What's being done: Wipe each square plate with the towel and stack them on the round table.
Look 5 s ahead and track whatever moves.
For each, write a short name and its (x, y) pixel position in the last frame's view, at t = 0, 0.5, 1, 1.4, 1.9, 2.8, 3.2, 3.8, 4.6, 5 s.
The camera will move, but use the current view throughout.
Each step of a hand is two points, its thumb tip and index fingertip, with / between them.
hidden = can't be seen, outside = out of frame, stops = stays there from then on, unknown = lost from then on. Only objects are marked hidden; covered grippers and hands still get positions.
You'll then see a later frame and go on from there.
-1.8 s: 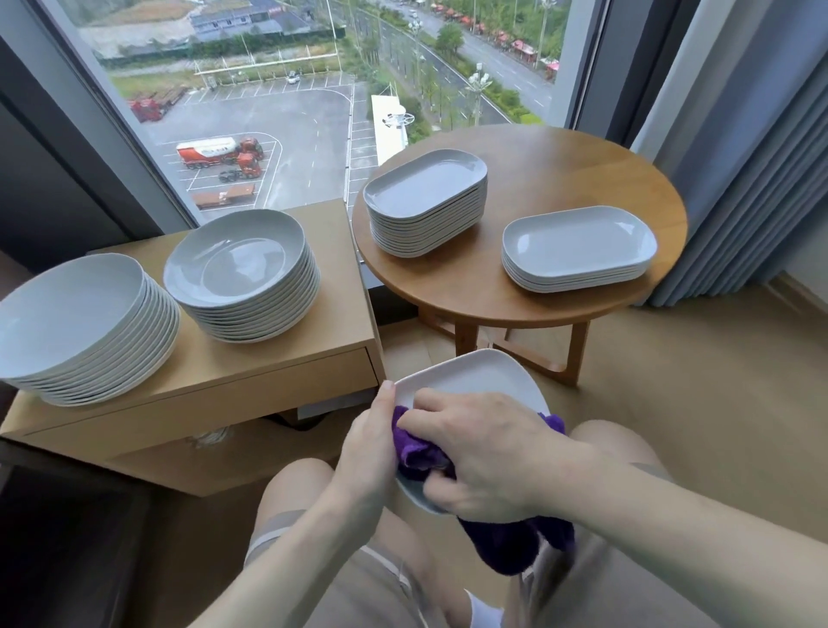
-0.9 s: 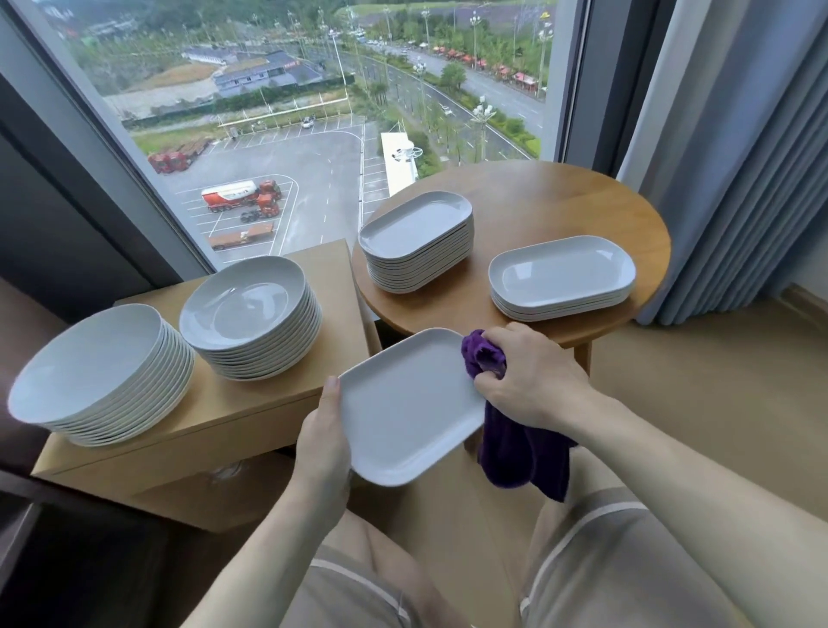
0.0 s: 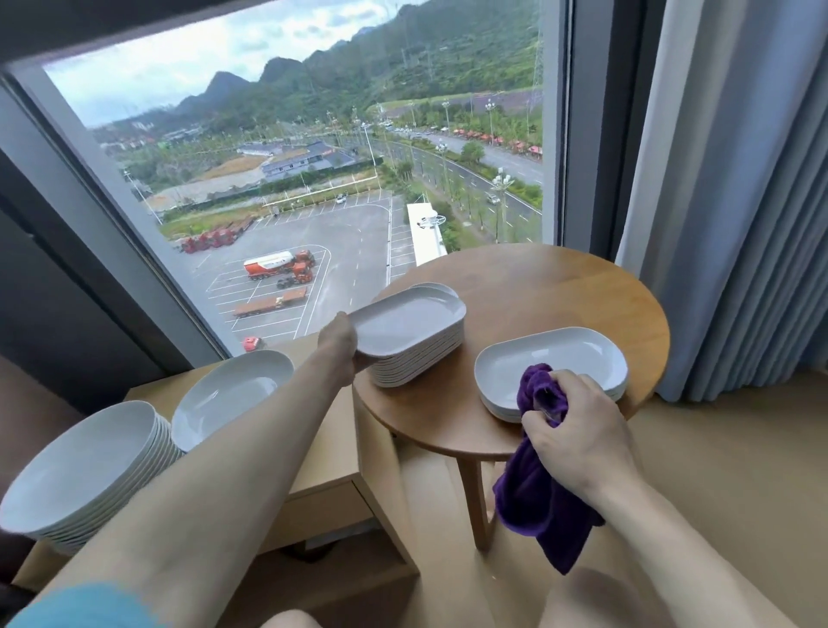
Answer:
purple towel: (538, 486) (541, 485) (553, 478) (564, 475) (554, 471) (416, 578) (428, 620) outside (482, 614) outside
white rounded rectangular plate: (551, 363) (551, 363) (551, 363) (540, 365) (486, 382) (352, 522) (376, 543) (393, 537) (382, 556) (381, 537)
left hand: (349, 318)/(361, 323) (355, 309)/(345, 321) (489, 385)/(471, 386) (481, 379)/(473, 377) (440, 402)/(432, 371) (317, 611)/(371, 514) outside/(391, 524) (315, 506)/(383, 531) (325, 505)/(386, 503) (307, 495)/(375, 512)
right hand: (535, 409)/(547, 411) (532, 407)/(540, 399) (546, 401)/(559, 401) (555, 393)/(573, 396) (549, 397)/(565, 401) (422, 473)/(427, 477) (399, 519)/(420, 465) outside/(306, 595) (434, 531)/(425, 497) outside

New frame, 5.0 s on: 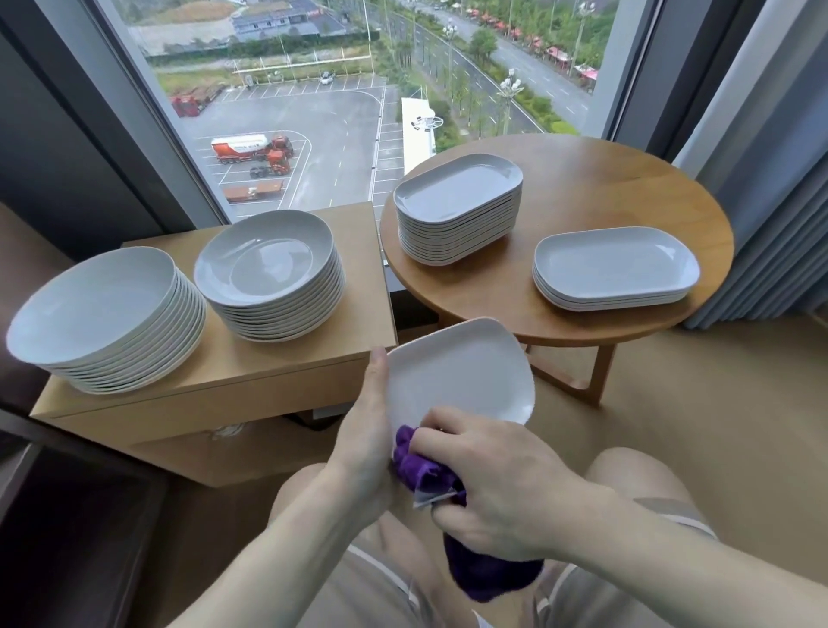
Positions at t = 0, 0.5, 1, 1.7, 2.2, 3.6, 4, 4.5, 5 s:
purple towel: (479, 559) (561, 455) (441, 465) (556, 459) (434, 469) (511, 542) (561, 447) (595, 374) (613, 382)
white rounded rectangular plate: (455, 395) (473, 409) (483, 419) (462, 413) (479, 419) (446, 393) (446, 401) (462, 249) (453, 181)
left hand: (383, 347)/(444, 373) (407, 354)/(456, 360) (422, 378)/(472, 409) (394, 352)/(446, 363) (413, 371)/(451, 403) (375, 349)/(416, 365) (366, 361)/(413, 363) (389, 225)/(419, 238) (402, 158)/(401, 170)
right hand: (425, 499)/(426, 474) (516, 379)/(524, 366) (424, 484)/(419, 449) (510, 389)/(509, 373) (418, 488)/(415, 454) (444, 465)/(445, 442) (527, 373)/(534, 366) (598, 303)/(619, 305) (600, 306)/(624, 305)

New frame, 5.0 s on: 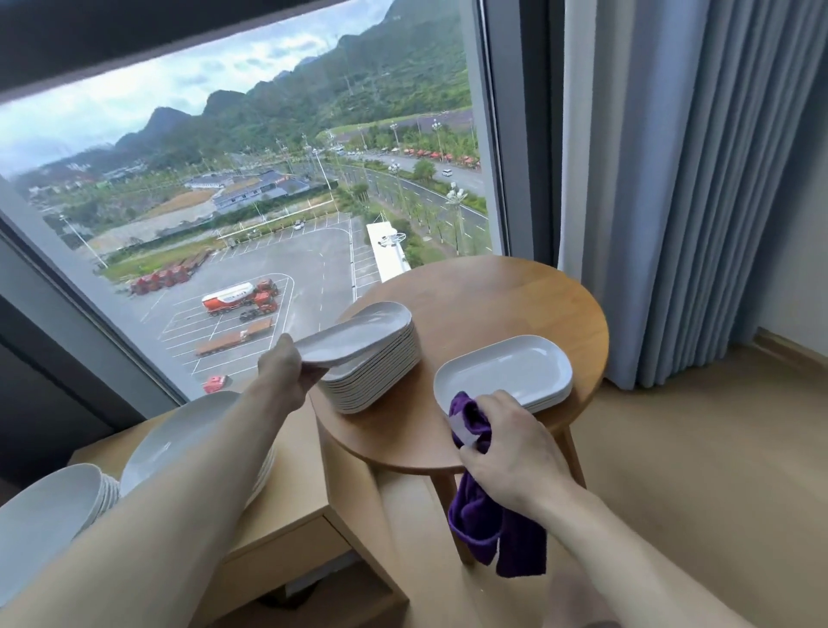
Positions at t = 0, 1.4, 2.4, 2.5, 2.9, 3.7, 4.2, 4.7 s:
purple towel: (492, 515) (514, 485) (392, 613) outside outside outside (355, 579) outside
white rounded rectangular plate: (503, 373) (487, 371) (333, 577) (344, 586) (350, 595) (318, 580) (350, 619) (332, 567)
left hand: (296, 335)/(301, 341) (433, 393)/(444, 400) outside/(318, 540) outside/(334, 547) outside/(357, 546) (248, 550)/(283, 552) (294, 567)/(329, 599) (236, 540)/(289, 550)
right hand: (468, 438)/(481, 437) (493, 408)/(506, 410) (386, 508)/(387, 508) (392, 515)/(395, 512) (362, 579)/(358, 544) (386, 590)/(386, 575) (365, 625)/(358, 569) outside

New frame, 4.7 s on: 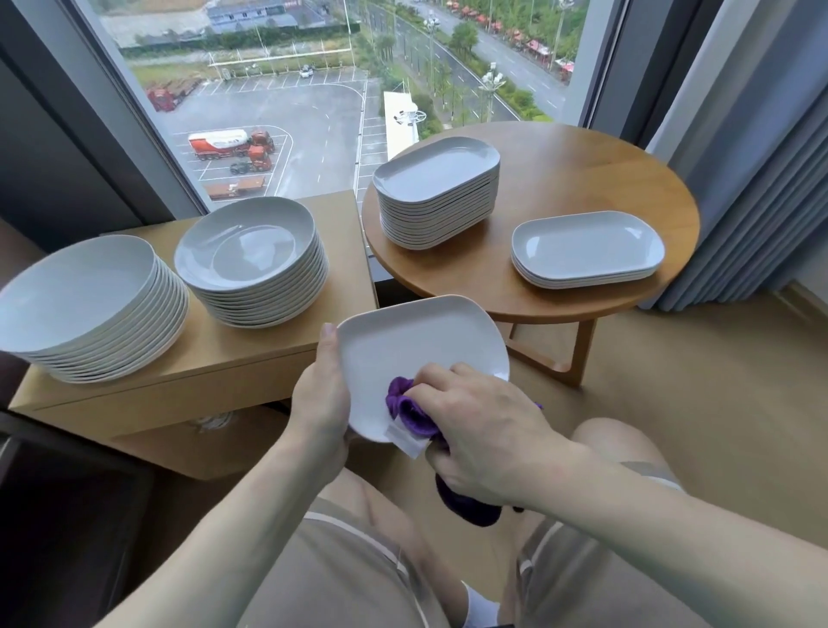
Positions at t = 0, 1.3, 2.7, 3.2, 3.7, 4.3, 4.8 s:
purple towel: (417, 414) (503, 476) (520, 429) (414, 443) (525, 432) (549, 340) (573, 324)
white rounded rectangular plate: (420, 363) (418, 370) (434, 381) (440, 367) (410, 343) (423, 168) (438, 162)
left hand: (330, 320)/(376, 342) (339, 330)/(381, 347) (364, 331)/(414, 351) (355, 341)/(408, 360) (327, 309)/(373, 321) (367, 126)/(388, 153) (393, 131)/(381, 166)
right hand: (424, 438)/(417, 412) (453, 410)/(448, 391) (481, 364)/(487, 353) (412, 461)/(394, 428) (486, 380)/(484, 367) (546, 299)/(539, 250) (571, 276)/(574, 240)

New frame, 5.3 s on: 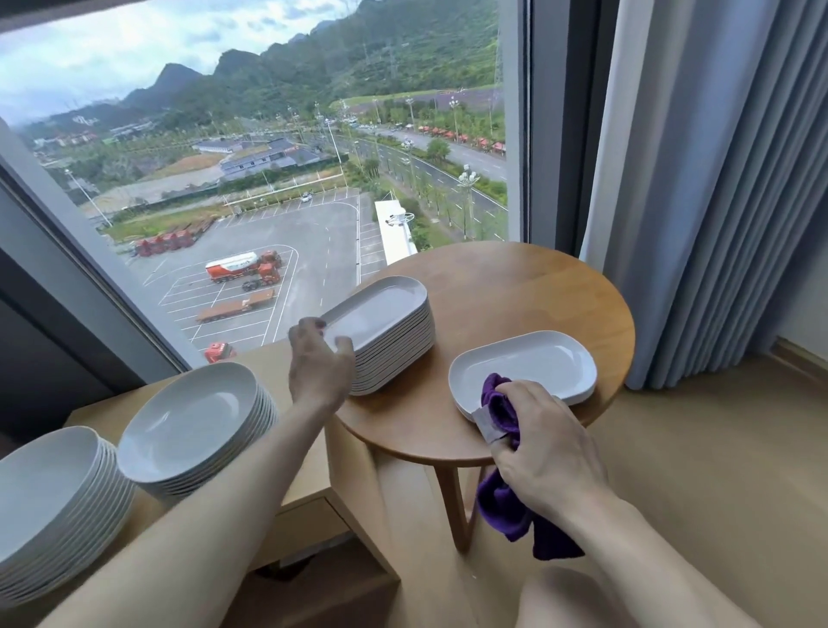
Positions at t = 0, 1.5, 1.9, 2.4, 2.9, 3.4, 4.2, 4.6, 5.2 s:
purple towel: (507, 492) (390, 574) outside outside outside outside outside outside outside
white rounded rectangular plate: (523, 369) (339, 525) (342, 560) (360, 566) (331, 554) (364, 595) (333, 563) (364, 600) (340, 550)
left hand: (340, 335)/(329, 328) outside/(348, 533) outside/(347, 548) (292, 563)/(359, 577) (229, 532)/(301, 530) (280, 548)/(354, 553) (237, 533)/(303, 530) (282, 552)/(351, 557) (239, 531)/(311, 536)
right hand: (495, 429)/(494, 395) (394, 491)/(395, 454) (357, 543)/(390, 458) outside/(270, 605) outside/(332, 609) (409, 570)/(382, 513) (395, 616)/(377, 581) (418, 559)/(397, 512) outside

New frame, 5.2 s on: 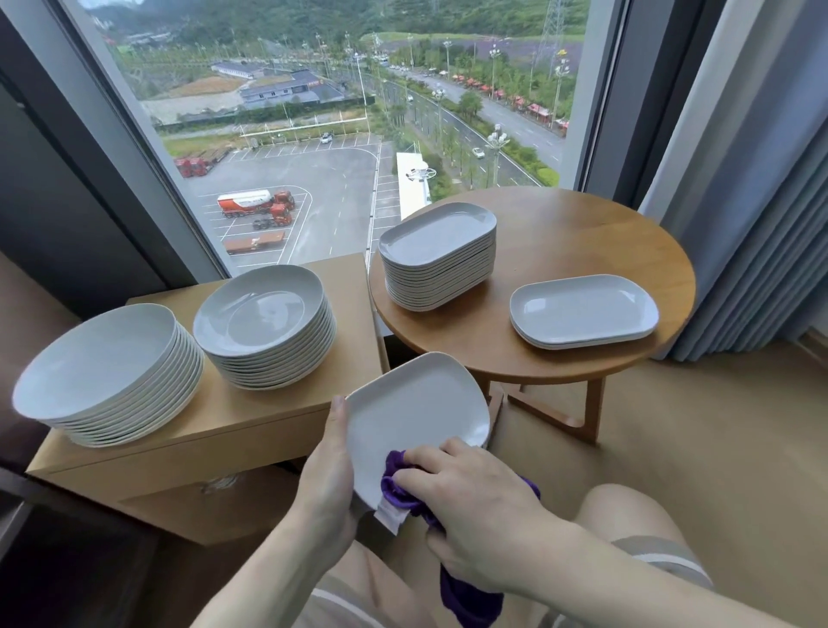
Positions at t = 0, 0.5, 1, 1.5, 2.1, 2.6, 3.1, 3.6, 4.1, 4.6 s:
purple towel: (420, 499) (512, 513) (420, 470) (493, 567) (450, 440) (497, 568) (535, 479) (546, 420) (554, 402) (564, 399)
white rounded rectangular plate: (417, 425) (416, 438) (436, 446) (412, 427) (444, 457) (417, 425) (427, 400) (421, 240) (437, 223) (444, 225)
left hand: (338, 390)/(389, 412) (348, 393)/(396, 406) (362, 410)/(415, 430) (337, 391)/(386, 406) (394, 400)/(439, 416) (339, 389)/(388, 409) (359, 356)/(401, 375) (369, 227)/(381, 232) (383, 196)/(371, 215) (405, 225)/(392, 216)
right hand: (425, 508)/(406, 488) (478, 449)/(461, 428) (426, 492)/(401, 452) (442, 497)/(421, 478) (448, 463)/(420, 418) (448, 502)/(420, 481) (503, 415)/(477, 374) (538, 354)/(533, 303) (551, 348)/(541, 302) (565, 343)/(560, 298)

